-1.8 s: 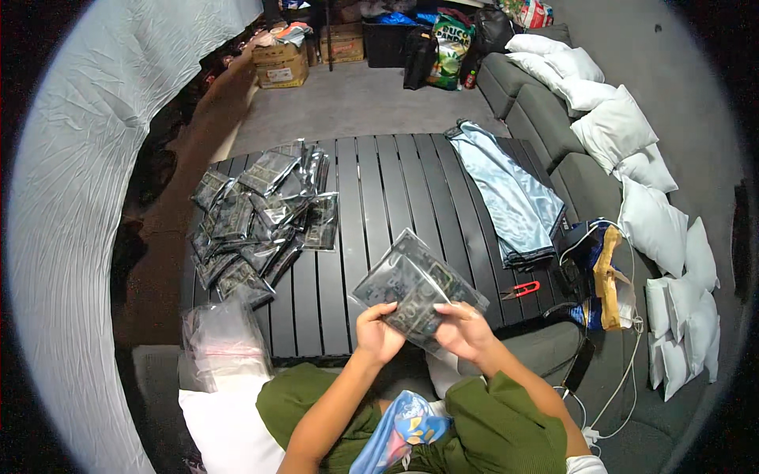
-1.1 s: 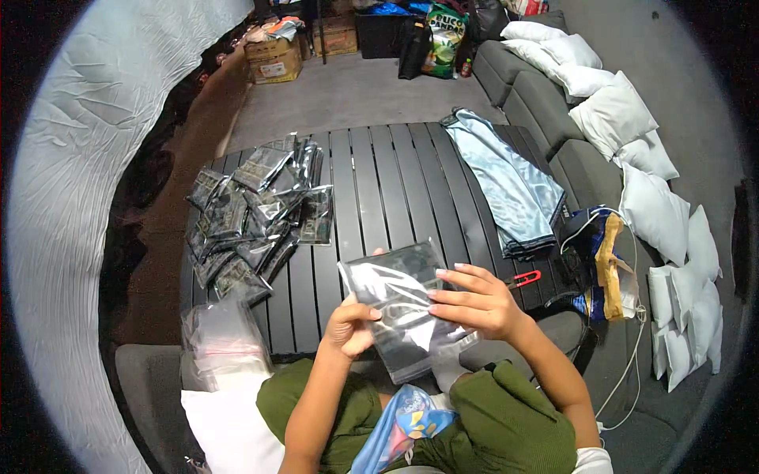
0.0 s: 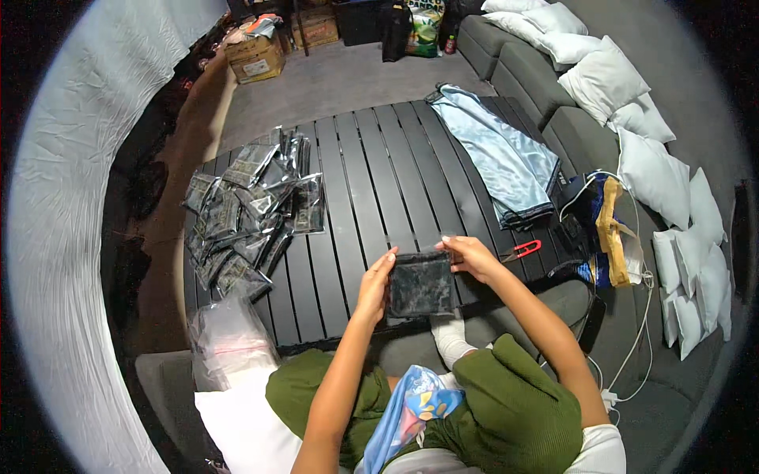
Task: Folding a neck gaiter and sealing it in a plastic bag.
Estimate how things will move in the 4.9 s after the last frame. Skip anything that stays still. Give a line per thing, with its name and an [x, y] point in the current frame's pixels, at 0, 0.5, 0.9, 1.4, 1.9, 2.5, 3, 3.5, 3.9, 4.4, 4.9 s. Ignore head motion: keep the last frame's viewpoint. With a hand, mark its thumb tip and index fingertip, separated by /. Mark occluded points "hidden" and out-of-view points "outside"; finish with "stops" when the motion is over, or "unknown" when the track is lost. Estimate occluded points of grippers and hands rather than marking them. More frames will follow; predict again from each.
dark camouflage neck gaiter in clear plastic bag: [421, 284] [413, 286] [409, 284] [409, 284] [412, 285] [406, 282] [404, 278] stops
thin clear adhesive backing strip: hidden hidden hidden hidden hidden [428, 217] [442, 214] [455, 211] [465, 208] stops
left hand: [391, 257]/[397, 250] [386, 252]/[388, 244] [392, 256]/[393, 248] [390, 256]/[393, 249] [394, 261]/[395, 253] [373, 253]/[378, 246] [362, 250]/[363, 247] [387, 263]/[380, 246] [375, 256]/[376, 250] [368, 247]/[365, 248] [359, 246]/[360, 246]
right hand: [444, 240]/[437, 250] [408, 247]/[405, 237] [396, 248]/[398, 242] [398, 249]/[401, 243] [399, 256]/[402, 247] [446, 196]/[445, 197] [480, 175]/[473, 173] [420, 239]/[422, 223] [424, 238]/[419, 241] [422, 238]/[419, 239] [423, 231]/[420, 232]

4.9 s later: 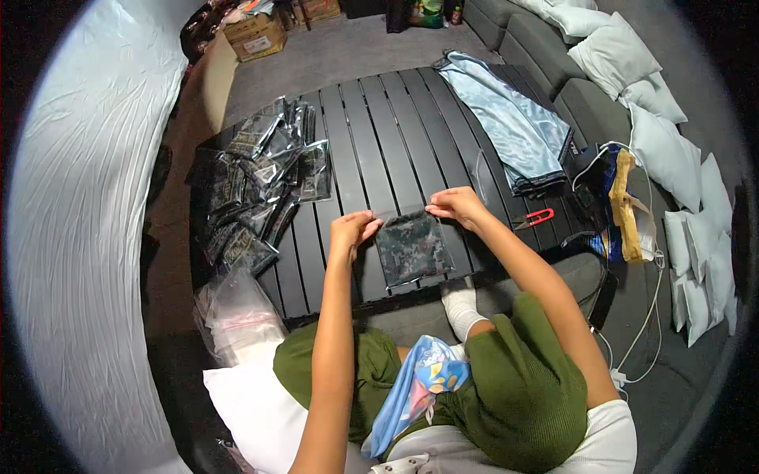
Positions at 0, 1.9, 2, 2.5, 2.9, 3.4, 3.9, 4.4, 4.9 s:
left hand: [369, 213]/[370, 213] [373, 221]/[372, 221] [370, 226]/[368, 227] [371, 237]/[368, 236] [371, 240]/[371, 238] [370, 244]/[375, 240] [329, 226]/[334, 227] [405, 244]/[395, 219] [394, 245]/[363, 218]
right hand: [434, 198]/[432, 199] [441, 211]/[439, 209] [440, 215]/[437, 213] [442, 223]/[439, 216] [444, 228]/[440, 221] [447, 231]/[440, 223] [449, 232]/[439, 221] [414, 263]/[410, 229] [422, 262]/[430, 220]

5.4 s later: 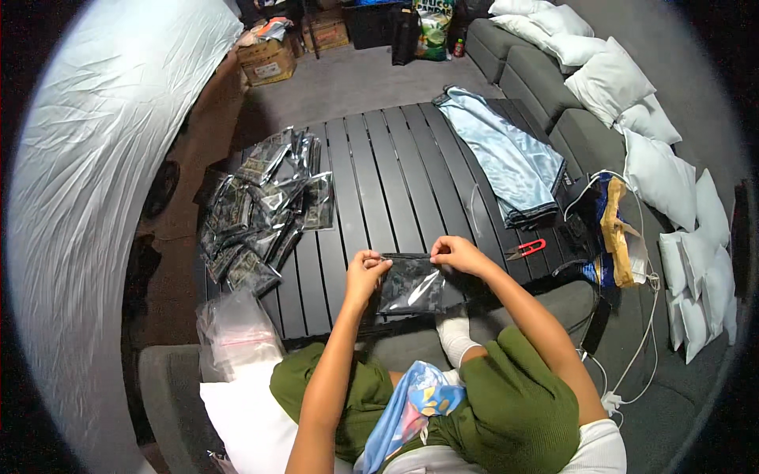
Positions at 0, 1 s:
dark camouflage neck gaiter in clear plastic bag: [412, 286] [413, 254]
left hand: [390, 261]/[379, 255] [402, 260]/[390, 231]
right hand: [433, 261]/[436, 252] [436, 251]/[435, 230]

